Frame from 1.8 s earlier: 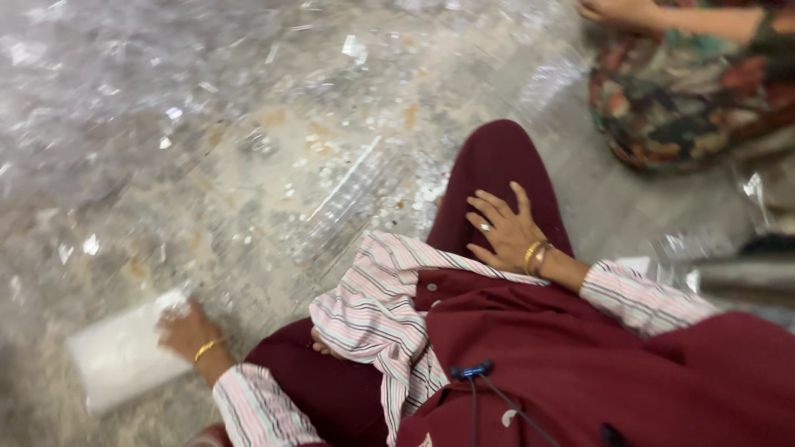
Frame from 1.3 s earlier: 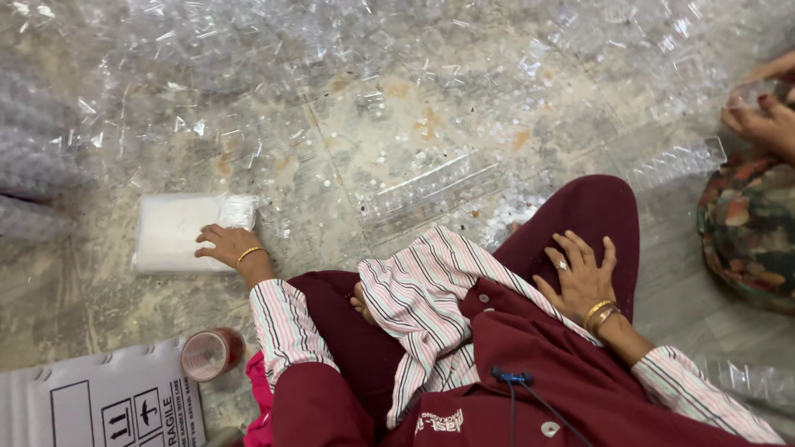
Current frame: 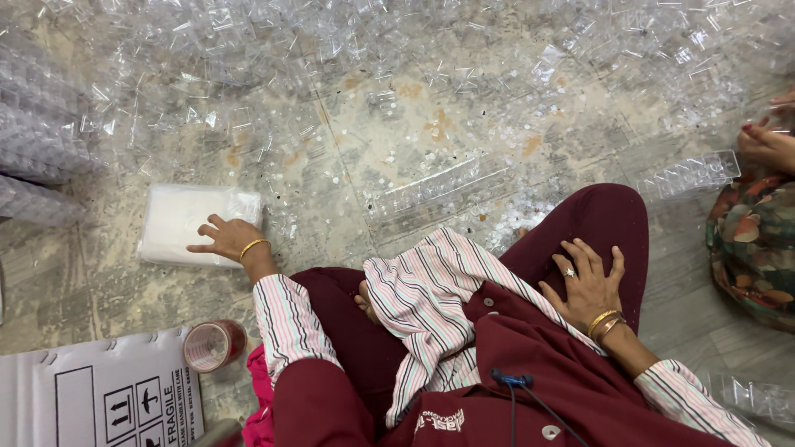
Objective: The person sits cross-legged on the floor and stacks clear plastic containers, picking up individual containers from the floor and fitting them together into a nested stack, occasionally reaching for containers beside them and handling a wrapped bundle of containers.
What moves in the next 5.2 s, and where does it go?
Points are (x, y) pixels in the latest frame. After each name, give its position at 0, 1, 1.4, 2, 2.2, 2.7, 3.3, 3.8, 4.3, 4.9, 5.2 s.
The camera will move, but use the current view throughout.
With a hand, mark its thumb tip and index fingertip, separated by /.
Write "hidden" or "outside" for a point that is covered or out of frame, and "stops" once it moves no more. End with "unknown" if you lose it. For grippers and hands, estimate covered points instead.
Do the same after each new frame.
white pack of plastic bags: (199, 225) (195, 227) (129, 214) (259, 229) stops
bundle of clear plastic bags: hidden hidden hidden (104, 97) (381, 172) (707, 274) outside outside outside outside outside
left hand: (232, 224)/(228, 226) (229, 228)/(220, 226) (81, 201)/(62, 205) outside (184, 88)/(210, 81) (479, 190)/(503, 179) (568, 319)/(573, 313) (569, 322)/(574, 318) (567, 316)/(573, 312) (577, 292)/(579, 284) (648, 283)/(633, 226)
right hand: (544, 285)/(557, 257) (545, 287)/(559, 260) (539, 283)/(553, 256) (519, 256)/(538, 215) (523, 219)/(601, 142) (728, 230)/(719, 178) (710, 257)/(753, 263) (628, 280)/(655, 276) (677, 310)/(741, 296) (699, 265)/(706, 270) (659, 236)/(674, 234)

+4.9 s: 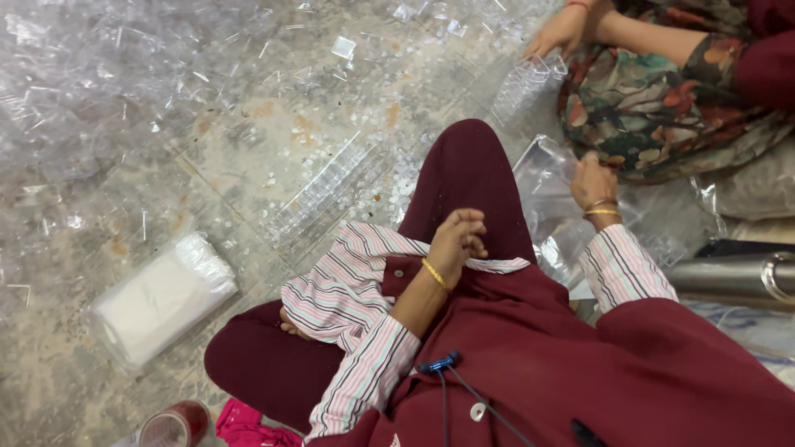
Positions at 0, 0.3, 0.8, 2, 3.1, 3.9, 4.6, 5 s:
single clear plastic bag: hidden (534, 180) (503, 147) (485, 173) (657, 114) (655, 151) (470, 197) (449, 185)
left hand: (478, 223)/(479, 215) (522, 189)/(490, 147) (455, 133)/(464, 142) (480, 147)/(472, 157) (573, 202)/(563, 192) (537, 175)/(534, 166) (437, 198)/(438, 195) (408, 191)/(406, 191)
right hand: (570, 154)/(579, 155) (516, 146)/(528, 139) (536, 147)/(537, 135) (507, 192)/(496, 150) (730, 33)/(722, 63) (727, 25)/(727, 41) (443, 195)/(461, 193) (449, 174)/(457, 180)

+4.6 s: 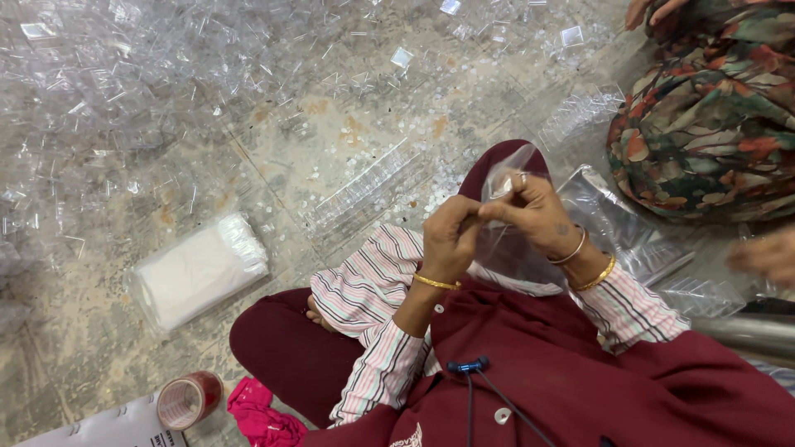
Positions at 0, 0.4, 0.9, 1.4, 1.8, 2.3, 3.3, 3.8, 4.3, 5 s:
single clear plastic bag: (512, 217) (491, 202) (442, 195) (341, 226) (446, 167) (382, 172) (369, 145) (364, 141) (381, 112) (346, 174)
stack of clear plastic containers: (360, 189) (360, 189) (360, 189) (360, 189) (360, 189) (353, 184) (332, 194) (331, 193) (331, 195) (359, 177)
left hand: (478, 214)/(479, 211) (451, 203)/(448, 203) (450, 221)/(449, 193) (312, 143)/(327, 119) (412, 222)/(404, 194) (351, 225)/(322, 201) (354, 245)/(308, 232) (328, 248)/(297, 231) (312, 250)/(296, 240) (378, 235)/(369, 224)
right hand: (484, 211)/(503, 212) (493, 192)/(501, 199) (462, 215)/(437, 195) (432, 336)/(372, 347) (473, 134)/(463, 104) (402, 154)/(384, 121) (409, 91)/(370, 63) (396, 109)/(360, 94) (382, 119)/(340, 94) (348, 234)/(329, 220)

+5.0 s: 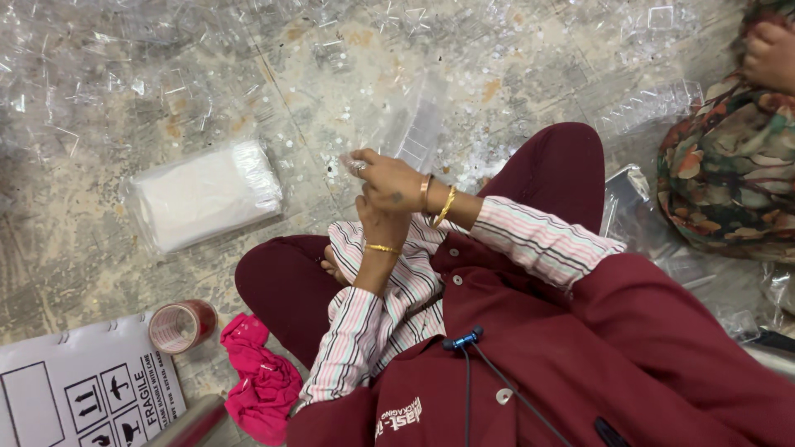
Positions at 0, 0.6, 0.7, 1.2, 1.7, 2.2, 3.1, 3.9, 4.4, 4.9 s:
single clear plastic bag: (410, 124) (452, 132) (462, 130) (436, 121) (423, 126) (450, 128) stops
stack of clear plastic containers: (416, 130) (454, 133) (461, 133) (441, 128) (445, 112) (459, 121) stops
stack of clear plastic containers: (648, 108) (648, 108) (648, 108) (648, 108) (648, 108) (648, 108) (659, 104) (451, 153) (379, 171) (374, 167)
left hand: (400, 194)/(393, 181) (410, 194)/(410, 180) (410, 188)/(407, 177) (394, 198)/(387, 198) (383, 214)/(375, 214) (347, 189)/(341, 185) (347, 193)/(340, 186) (469, 185)/(434, 127) (408, 193)/(360, 157) (405, 194)/(360, 161)
right hand: (371, 188)/(352, 168) (391, 196)/(389, 189) (390, 191)/(390, 185) (373, 196)/(365, 173) (400, 153)/(398, 114) (439, 165)/(440, 134) (587, 108)/(664, 97) (451, 187)/(452, 134) unknown

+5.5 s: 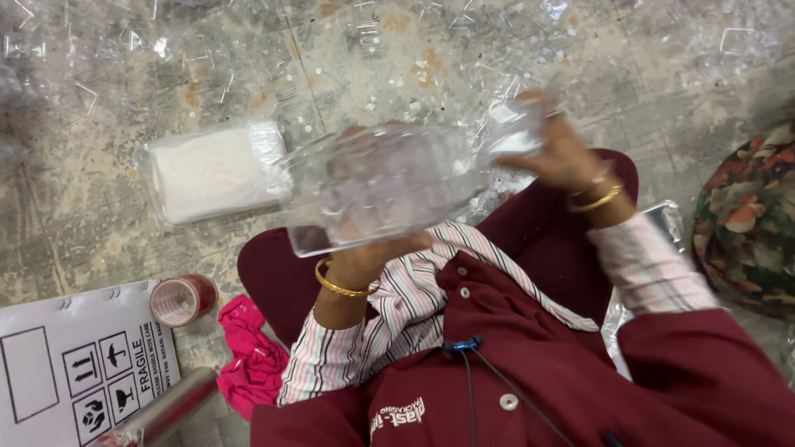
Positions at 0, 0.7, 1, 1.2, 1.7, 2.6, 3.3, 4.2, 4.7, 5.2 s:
stack of clear plastic containers: (379, 186) (302, 149) (306, 148) (352, 156) (383, 95) (293, 74) (257, 77) (487, 126) (559, 94) (506, 92)
clear plastic container: hidden hidden hidden hidden hidden (462, 151) (544, 122) hidden hidden hidden
clear plastic container: hidden hidden hidden hidden hidden hidden hidden hidden (353, 176) (293, 201)
left hand: (443, 233)/(412, 166) (285, 176)/(229, 116) (300, 172)/(239, 119) (386, 222)/(336, 130) (409, 161)/(355, 80) (372, 148)/(357, 134) (368, 167)/(282, 98) (457, 210)/(405, 135) (370, 213)/(320, 169) unknown
right hand: (512, 160)/(519, 114) (433, 175)/(408, 150) (423, 228)/(407, 150) (416, 239)/(403, 165) (427, 190)/(467, 125) (424, 194)/(463, 117) (564, 149)/(558, 79) (440, 213)/(431, 178) (486, 179)/(480, 168) (480, 166)/(514, 178)

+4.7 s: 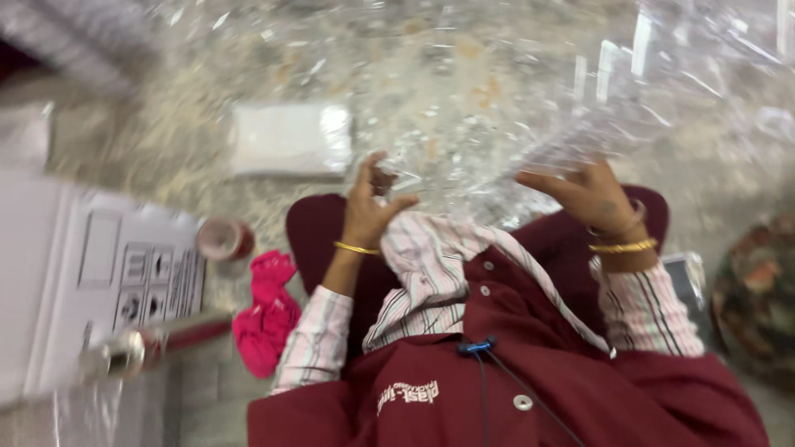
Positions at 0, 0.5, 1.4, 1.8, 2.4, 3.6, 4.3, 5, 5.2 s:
stack of clear plastic containers: (609, 112) (563, 111) (634, 163) (604, 153) (493, 134) (577, 189) (497, 170) (466, 169) (468, 167)
clear plastic container: (397, 176) (341, 184) (216, 201) (216, 201) (216, 201) (216, 201) (216, 201) hidden hidden
clear plastic container: hidden hidden (349, 70) (382, 61) (439, 49) hidden hidden hidden hidden
clear plastic container: hidden hidden (300, 58) (300, 58) (300, 58) (299, 66) (391, 45) hidden hidden
right hand: (528, 183)/(524, 174) (521, 180)/(550, 196) (560, 209)/(562, 199) (544, 205)/(550, 203) (505, 196)/(535, 148) (523, 223)/(511, 210) (487, 217)/(494, 191) (472, 232)/(476, 197) (474, 227)/(484, 183)

